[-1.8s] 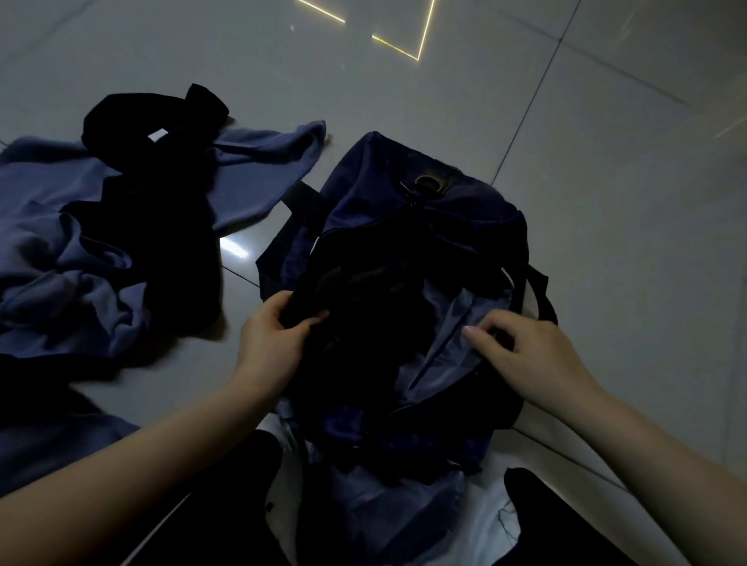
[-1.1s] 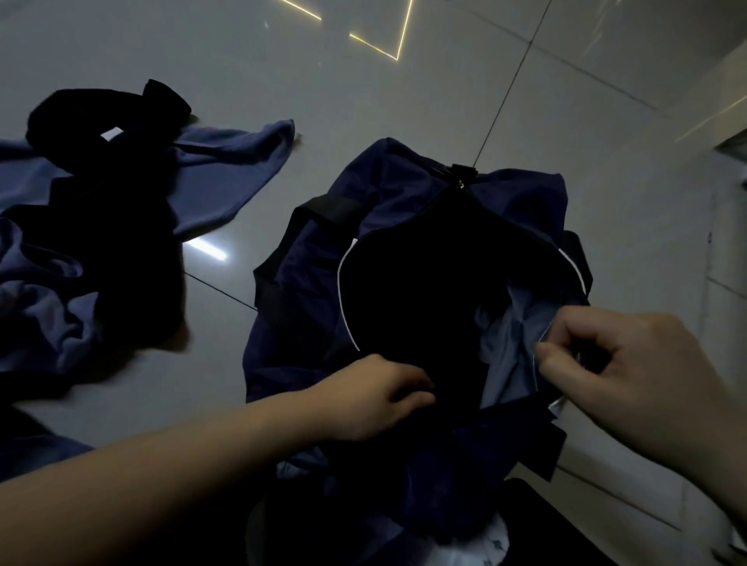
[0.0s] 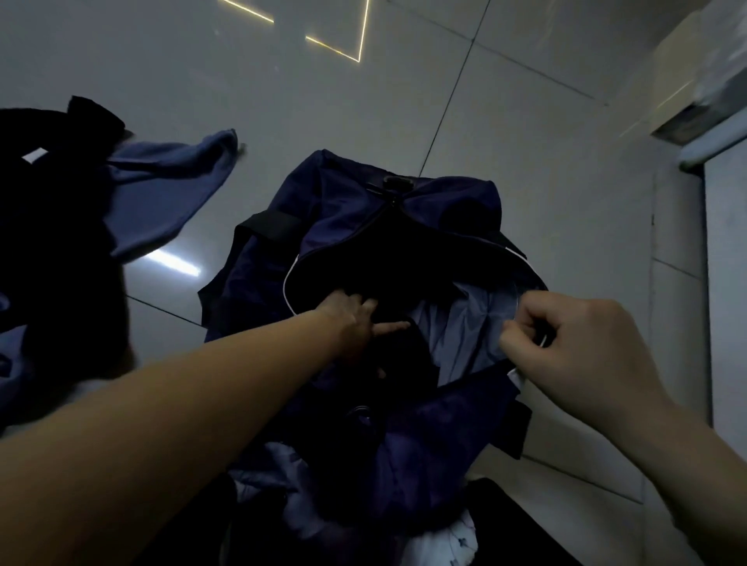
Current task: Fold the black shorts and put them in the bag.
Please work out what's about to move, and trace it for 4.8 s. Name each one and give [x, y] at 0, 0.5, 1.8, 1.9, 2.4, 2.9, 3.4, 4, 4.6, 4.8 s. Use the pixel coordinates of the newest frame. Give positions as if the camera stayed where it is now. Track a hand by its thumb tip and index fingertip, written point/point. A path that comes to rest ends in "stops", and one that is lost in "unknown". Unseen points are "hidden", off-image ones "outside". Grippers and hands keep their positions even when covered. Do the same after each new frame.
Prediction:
navy duffel bag: [373, 338] [358, 354] [406, 255] [419, 260] [426, 293] [424, 322] [404, 333] [362, 308] [361, 322] [364, 328]
folded black shorts: [383, 356] [373, 378] hidden hidden hidden hidden hidden hidden hidden hidden
left hand: [389, 369]/[412, 313] [368, 392]/[386, 348] [272, 206]/[286, 187] [306, 262]/[276, 191] [324, 310]/[328, 241] [369, 408]/[371, 364] [302, 395]/[309, 398] [277, 250]/[286, 200] [257, 288]/[262, 223] [253, 292]/[256, 229]
right hand: [511, 329]/[541, 353] [480, 312]/[494, 312] [535, 109]/[549, 112] [557, 97]/[566, 111] [570, 212]/[578, 205] [399, 412]/[392, 355] [413, 219]/[409, 212] [397, 149]/[403, 142] [385, 183]/[383, 175] [366, 217]/[352, 184]

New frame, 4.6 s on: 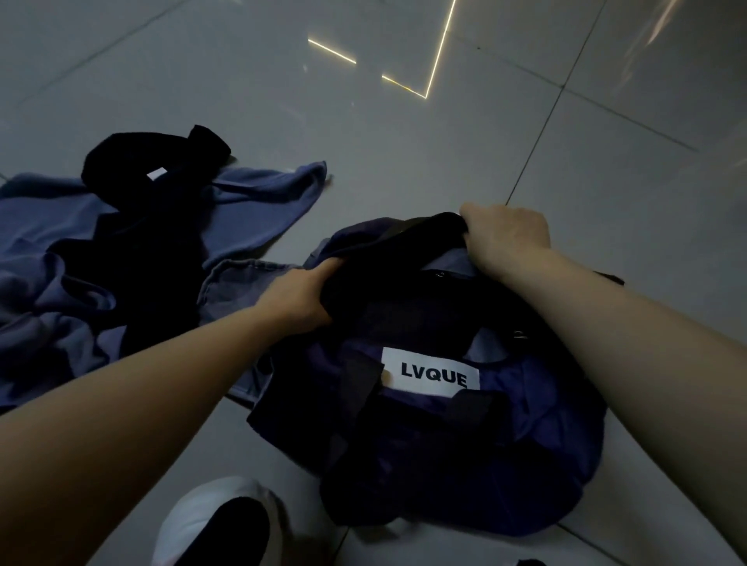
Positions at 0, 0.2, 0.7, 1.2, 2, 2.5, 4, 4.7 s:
navy duffel bag: [432, 368] [437, 375] [439, 373] [438, 375] [439, 377] [437, 383] [419, 377] [523, 404]
left hand: [331, 317]/[343, 254] [327, 321]/[337, 259] [327, 326]/[336, 263] [310, 336]/[327, 263] [303, 346]/[321, 268] [289, 357]/[314, 280] [322, 327]/[337, 246] [454, 404]/[485, 336]
right hand: [473, 227]/[471, 218] [455, 262]/[444, 227] [364, 331]/[348, 301] [347, 357]/[338, 331] [347, 338]/[351, 336] [335, 340]/[333, 334] [413, 313]/[432, 308] [612, 385]/[609, 351]

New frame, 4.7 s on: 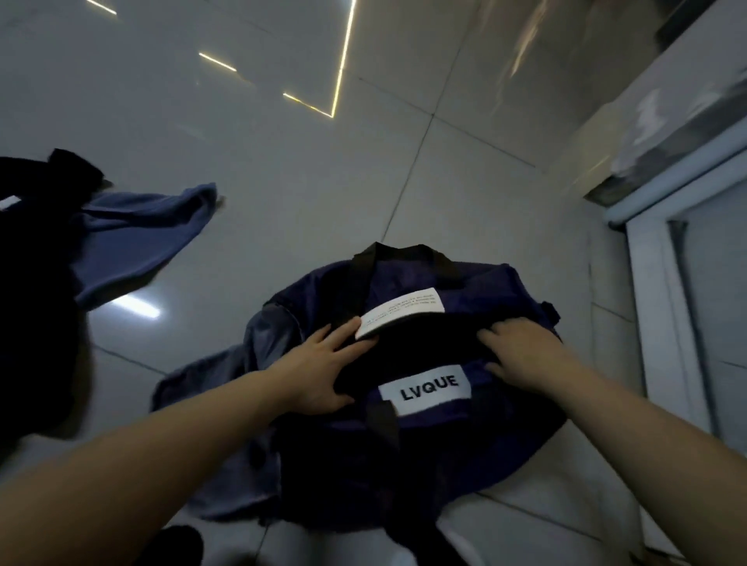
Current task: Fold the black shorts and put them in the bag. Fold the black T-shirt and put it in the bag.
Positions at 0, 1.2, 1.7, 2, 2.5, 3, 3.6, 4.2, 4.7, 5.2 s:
navy duffel bag: [409, 385] [465, 358] [452, 317] stops
left hand: [355, 397]/[377, 332] [412, 433]/[435, 380] [227, 380]/[235, 364] outside outside outside outside outside unknown
right hand: [479, 358]/[477, 331] [551, 421]/[521, 377] [366, 396]/[350, 395] [214, 402]/[193, 380] [12, 404]/[11, 385] outside outside outside outside outside

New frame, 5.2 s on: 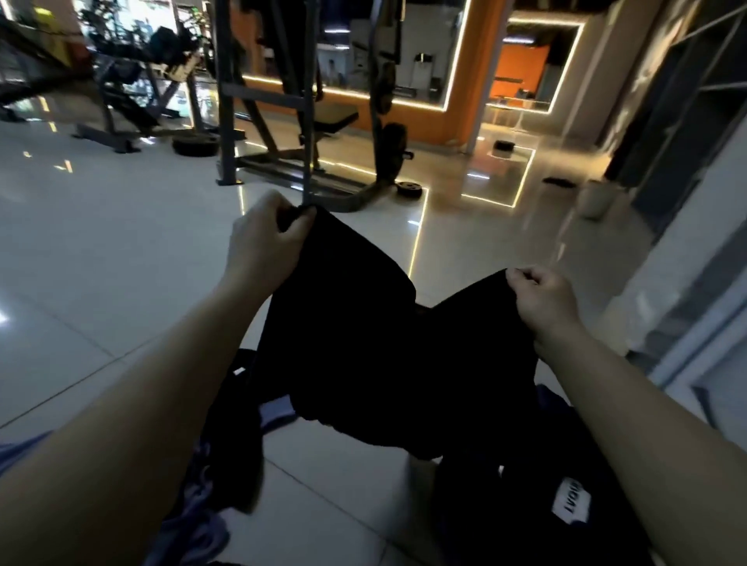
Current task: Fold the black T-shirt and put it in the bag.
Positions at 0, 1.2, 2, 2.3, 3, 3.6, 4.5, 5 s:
navy duffel bag: [543, 490] [545, 507] [620, 534] [624, 529] [604, 529] stops
black T-shirt: [391, 350] [383, 489] [383, 489] [383, 489] [370, 507] [438, 444] [505, 525] [496, 444]
left hand: [310, 205]/[298, 212] [468, 470]/[464, 442] outside outside/[576, 553] [364, 484]/[363, 476] [394, 320]/[381, 325] [533, 280]/[526, 287] [500, 281]/[476, 262]
right hand: [507, 268]/[501, 278] [486, 497]/[488, 476] outside outside [442, 516]/[437, 511] [528, 332]/[521, 328] [555, 388]/[554, 379] [584, 298]/[590, 303]

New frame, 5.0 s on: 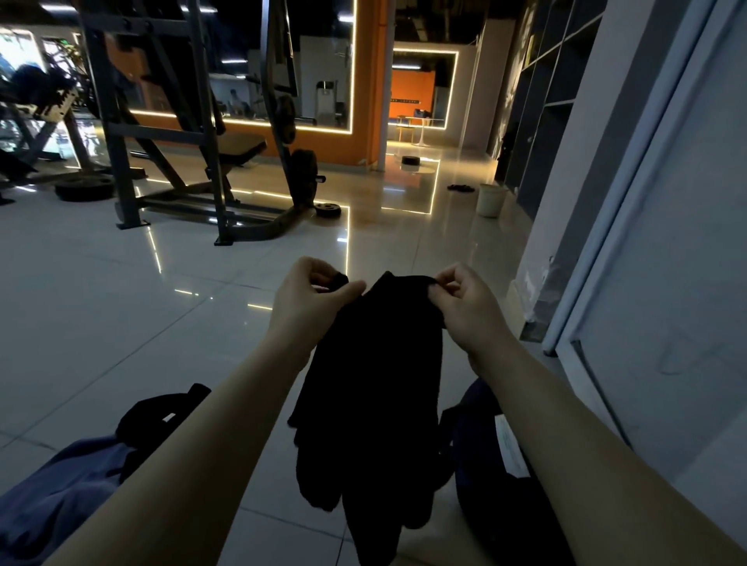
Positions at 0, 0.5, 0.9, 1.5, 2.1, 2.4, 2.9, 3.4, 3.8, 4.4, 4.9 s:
black T-shirt: [373, 403] [388, 433] [355, 410] [337, 378] [339, 390] [353, 442] [412, 448] [365, 438] [337, 411] [359, 420] [330, 424]
left hand: [362, 280]/[345, 269] [401, 316]/[404, 281] [348, 262]/[351, 237] [236, 298]/[239, 288] [312, 297]/[317, 283] [387, 310]/[389, 300] [351, 340]/[359, 344] [380, 327]/[387, 306] [279, 262]/[274, 245] [247, 321]/[245, 310] [244, 329]/[243, 319]
right hand: [426, 283]/[428, 285] [421, 261]/[420, 264] [388, 352]/[397, 348] [479, 298]/[469, 305] [451, 315]/[463, 305] [401, 327]/[397, 319] [443, 303]/[437, 311] [376, 322]/[383, 334] [435, 373]/[432, 372] [466, 376]/[475, 373] [486, 338]/[485, 338]

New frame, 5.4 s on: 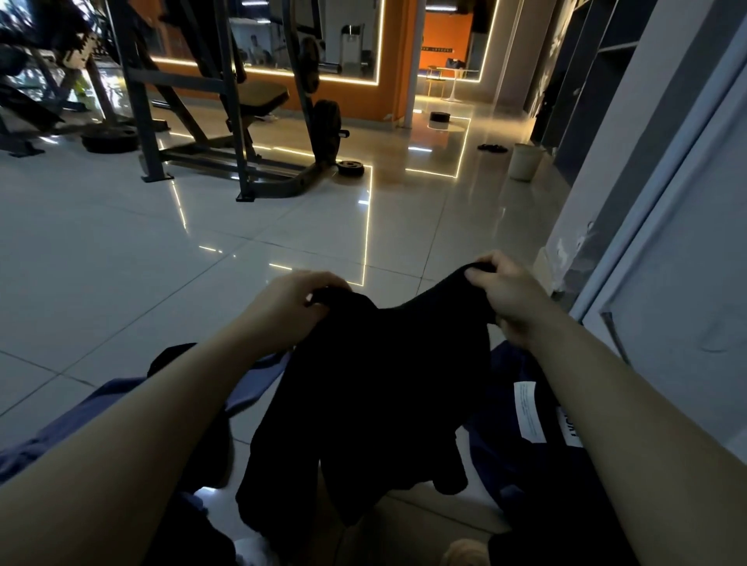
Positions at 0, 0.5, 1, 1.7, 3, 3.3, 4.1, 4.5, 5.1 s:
black T-shirt: [373, 397] [377, 406] [349, 405] [352, 371] [367, 379] [346, 370] [378, 395] [367, 374] [369, 401]
left hand: [324, 306]/[352, 291] [376, 299]/[382, 227] [344, 280]/[363, 263] [328, 281]/[338, 266] [356, 257]/[368, 247] [354, 257]/[365, 244] [363, 273]/[373, 228] [313, 247]/[318, 260] [381, 283]/[384, 264]
right hand: [464, 270]/[462, 268] [405, 254]/[391, 219] [373, 291]/[384, 269] [371, 251]/[369, 251] [404, 293]/[394, 287] [410, 264]/[412, 269] [388, 277]/[378, 266] [400, 272]/[404, 272] [388, 275]/[391, 269]

